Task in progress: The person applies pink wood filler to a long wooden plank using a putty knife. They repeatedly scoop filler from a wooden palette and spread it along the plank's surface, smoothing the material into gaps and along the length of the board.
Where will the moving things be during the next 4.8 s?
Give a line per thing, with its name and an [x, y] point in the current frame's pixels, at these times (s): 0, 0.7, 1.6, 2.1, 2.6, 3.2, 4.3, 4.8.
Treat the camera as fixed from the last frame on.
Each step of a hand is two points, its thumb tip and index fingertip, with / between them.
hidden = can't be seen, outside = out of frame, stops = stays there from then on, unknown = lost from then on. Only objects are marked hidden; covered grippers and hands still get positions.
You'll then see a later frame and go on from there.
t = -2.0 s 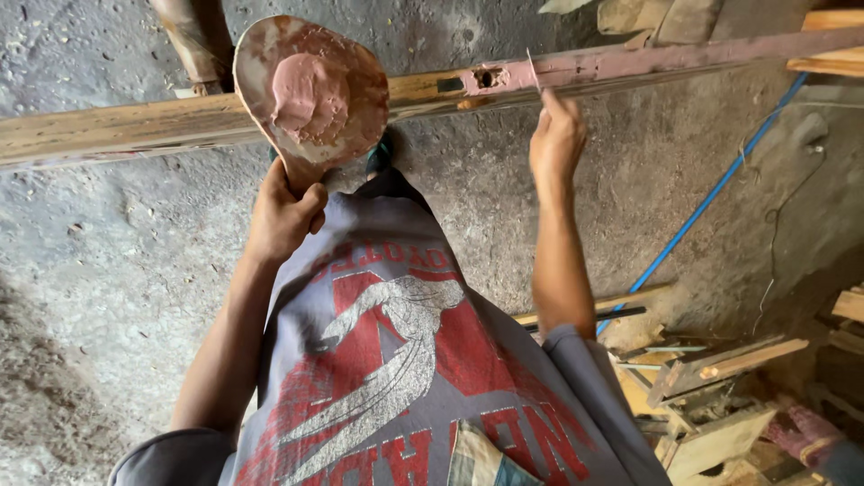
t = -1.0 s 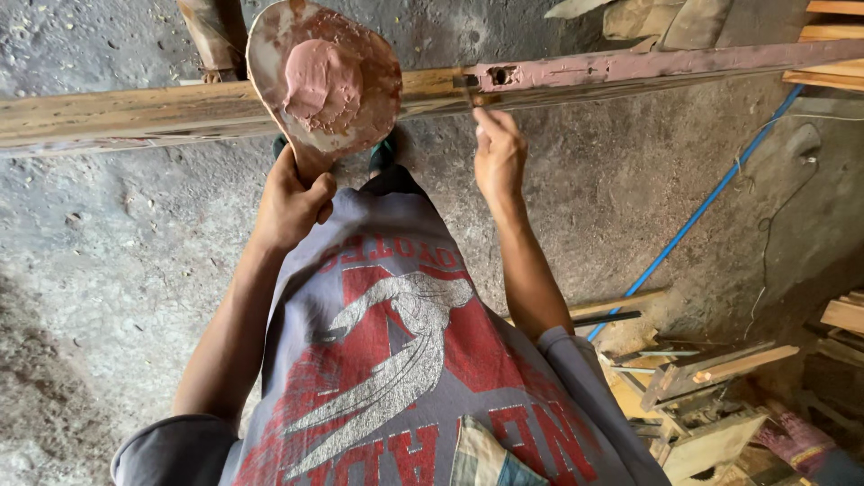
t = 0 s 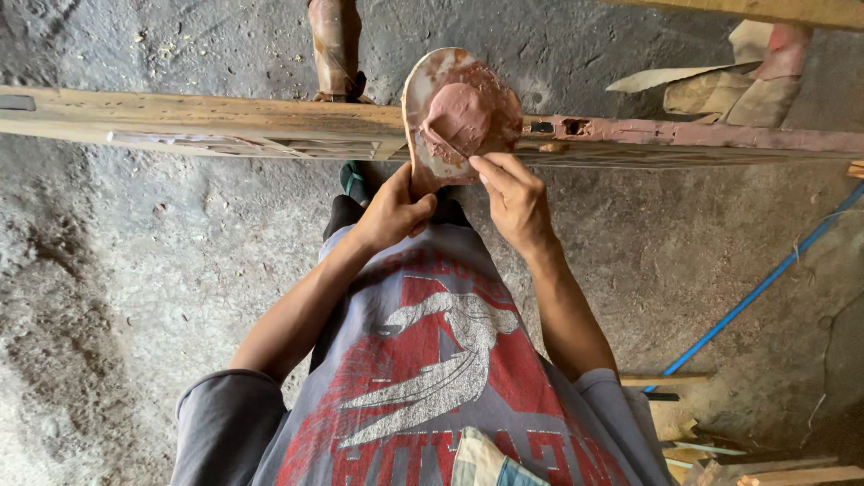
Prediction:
wooden palette with pink filler: [460, 116] [428, 112] [420, 113] [421, 119] [422, 120] [413, 122] [438, 122] [471, 139]
putty knife: [452, 146] [548, 132] [565, 143] [564, 145] [534, 154] [598, 130] [579, 177] [576, 157]
left hand: [434, 200]/[435, 178] [409, 185]/[406, 174] [408, 190]/[408, 170] [410, 194]/[408, 177] [408, 198]/[405, 181] [409, 201]/[406, 179] [428, 195]/[424, 180] [469, 215]/[464, 197]
right hand: [482, 171]/[473, 154] [548, 158]/[556, 139] [560, 173]/[566, 155] [547, 163]/[558, 147] [539, 182]/[539, 166] [609, 153]/[605, 143] [572, 191]/[577, 173] [575, 190]/[578, 173]

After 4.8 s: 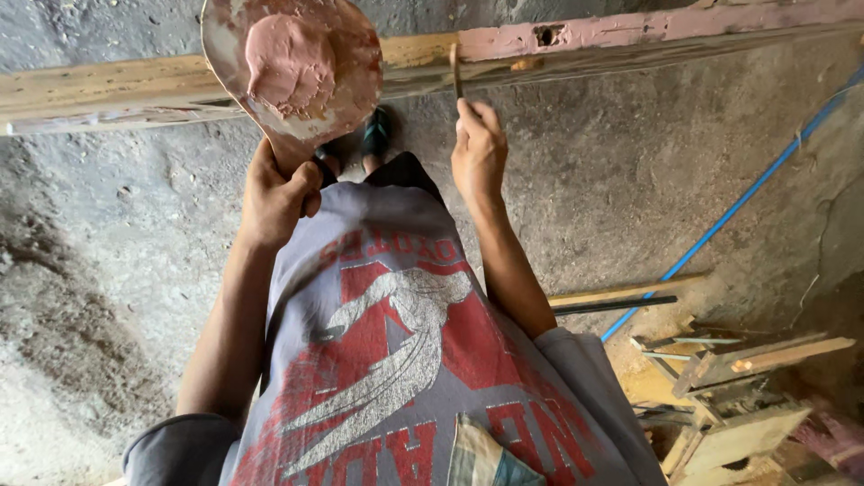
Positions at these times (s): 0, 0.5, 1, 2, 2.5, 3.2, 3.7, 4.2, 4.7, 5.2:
wooden palette with pink filler: [292, 66] [253, 29] [176, 32] [163, 41] [163, 41] [179, 51] [190, 52] [186, 53] [200, 57] [195, 58]
putty knife: [456, 77] [447, 45] [446, 84] [453, 69] [462, 72] [461, 62] [460, 73] [450, 71] [478, 81] [456, 70]
left hand: [311, 168]/[304, 145] [268, 137]/[262, 123] [188, 146]/[189, 122] [177, 155]/[176, 131] [177, 153]/[177, 132] [188, 161]/[185, 143] [196, 162]/[194, 143] [191, 163]/[195, 138] [199, 165]/[201, 143] [197, 167]/[198, 145]
right hand: [462, 120]/[462, 97] [447, 86]/[452, 59] [438, 105]/[442, 81] [477, 96]/[469, 79] [492, 99]/[483, 79] [490, 73]/[476, 65] [493, 86]/[480, 70] [486, 82]/[474, 68] [505, 93]/[494, 76] [487, 79]/[475, 65]

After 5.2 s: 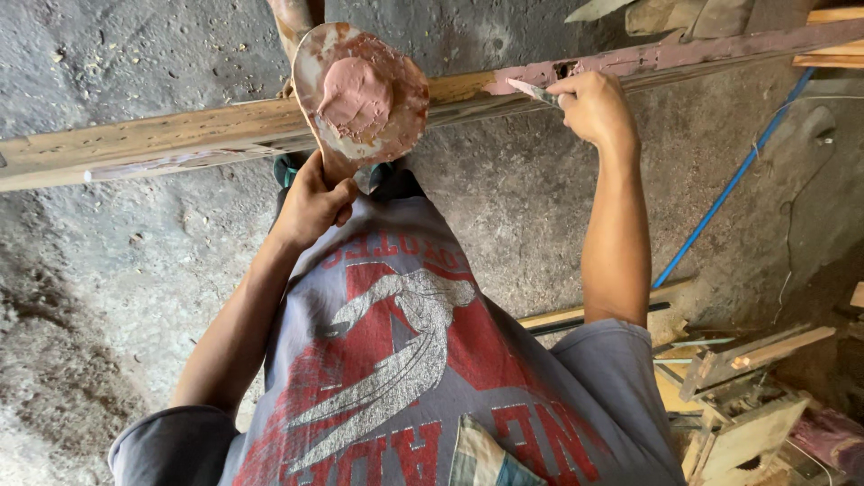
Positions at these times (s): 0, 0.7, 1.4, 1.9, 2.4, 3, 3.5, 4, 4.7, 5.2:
wooden palette with pink filler: [359, 96] [362, 98] [360, 100] [366, 104] [358, 102] [362, 102] [383, 88] [384, 84] [335, 78] [310, 72]
putty knife: [536, 92] [539, 98] [572, 103] [591, 95] [602, 81] [602, 105] [426, 119] [415, 122] [519, 75] [564, 80]
left hand: [354, 183]/[351, 165] [356, 184]/[354, 164] [355, 186]/[350, 172] [357, 190]/[355, 171] [354, 189]/[348, 172] [355, 186]/[351, 169] [365, 178]/[362, 159] [368, 177]/[362, 158] [334, 173]/[330, 154] [316, 168]/[312, 150]
right hand: [564, 96]/[551, 86] [565, 103]/[552, 95] [597, 109]/[584, 100] [613, 100]/[603, 93] [627, 78]/[618, 75] [625, 114]/[619, 103] [465, 150]/[459, 135] [451, 152]/[443, 135] [514, 102]/[523, 82] [559, 106]/[570, 89]

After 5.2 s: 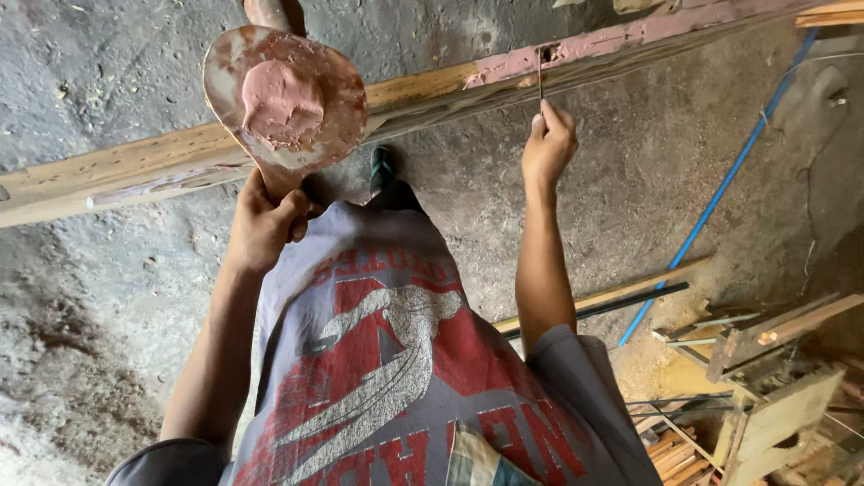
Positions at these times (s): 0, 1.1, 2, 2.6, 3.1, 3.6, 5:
wooden palette with pink filler: [285, 103] [275, 99] [269, 102] [269, 96] [260, 100] [248, 98] [262, 107]
putty knife: [540, 80] [512, 89] [522, 60] [466, 100] [507, 57] [515, 72] [523, 39]
left hand: [300, 193]/[295, 176] [296, 190]/[290, 174] [296, 196]/[288, 177] [293, 191]/[287, 171] [287, 193]/[281, 173] [282, 194]/[274, 177] [295, 193]/[286, 182]
right hand: [538, 106]/[546, 88] [507, 117]/[513, 98] [532, 86]/[529, 75] [486, 130]/[483, 111] [528, 90]/[525, 75] [530, 104]/[527, 85] [535, 66]/[530, 61]

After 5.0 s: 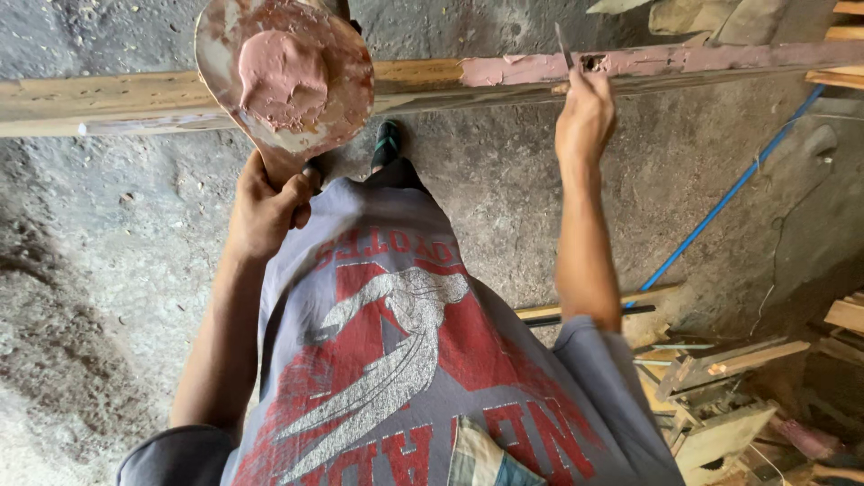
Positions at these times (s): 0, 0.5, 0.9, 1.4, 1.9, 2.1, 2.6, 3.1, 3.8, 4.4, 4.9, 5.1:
wooden palette with pink filler: [285, 76] [285, 74] [266, 72] [252, 77] [263, 66] [269, 61] [291, 56] [293, 69] [344, 71] [344, 79] [369, 73] [385, 76]
putty knife: [566, 51] [473, 82] [488, 76] [472, 67] [513, 71] [475, 81] [517, 115] [531, 100] [524, 119] [606, 58] [607, 91] [567, 119]
left hand: [305, 174]/[297, 159] [304, 176]/[296, 153] [292, 174]/[283, 150] [282, 176]/[274, 151] [287, 172]/[280, 150] [291, 168]/[284, 146] [305, 168]/[298, 146] [307, 172]/[297, 155] [348, 174]/[339, 155] [355, 177]/[343, 160] [376, 171]/[366, 154] [384, 173]/[374, 156]
right hand: [572, 83]/[568, 75] [480, 122]/[479, 100] [520, 101]/[512, 89] [498, 85]/[487, 75] [525, 102]/[521, 87] [497, 120]/[496, 100] [510, 139]/[520, 118] [522, 125]/[535, 105] [534, 137]/[535, 122] [611, 77]/[606, 69] [593, 115]/[609, 97] [556, 136]/[568, 121]

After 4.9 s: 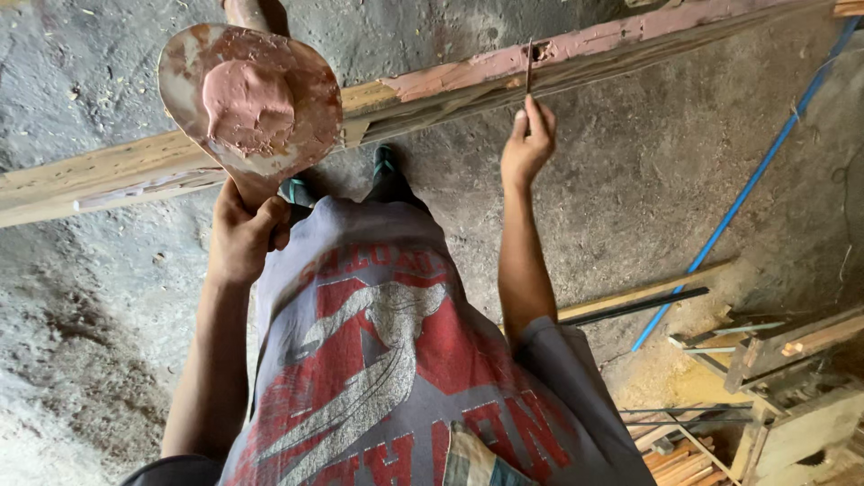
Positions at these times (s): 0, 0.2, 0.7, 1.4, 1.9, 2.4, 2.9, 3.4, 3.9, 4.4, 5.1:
wooden palette with pink filler: [250, 105] [267, 105] [270, 114] [193, 90] [45, 81] outside outside [70, 115] outside [3, 123] outside
putty knife: [529, 72] [497, 109] [512, 90] [398, 90] [71, 112] outside outside [113, 142] [307, 98] [371, 90] [280, 90]
left hand: [280, 199]/[270, 184] [289, 200]/[278, 185] [294, 210]/[284, 192] [237, 199]/[229, 180] [108, 205]/[97, 190] outside outside [108, 217]/[103, 201] [37, 214]/[27, 204] [51, 221]/[43, 211] [19, 227]/[10, 212]
right hand: [523, 100]/[532, 77] [491, 129]/[497, 111] [517, 118]/[517, 95] [426, 122]/[422, 106] [154, 131]/[116, 112] outside outside [177, 185]/[162, 167] [302, 127]/[302, 101] [378, 129]/[377, 106] [283, 126]/[280, 102]

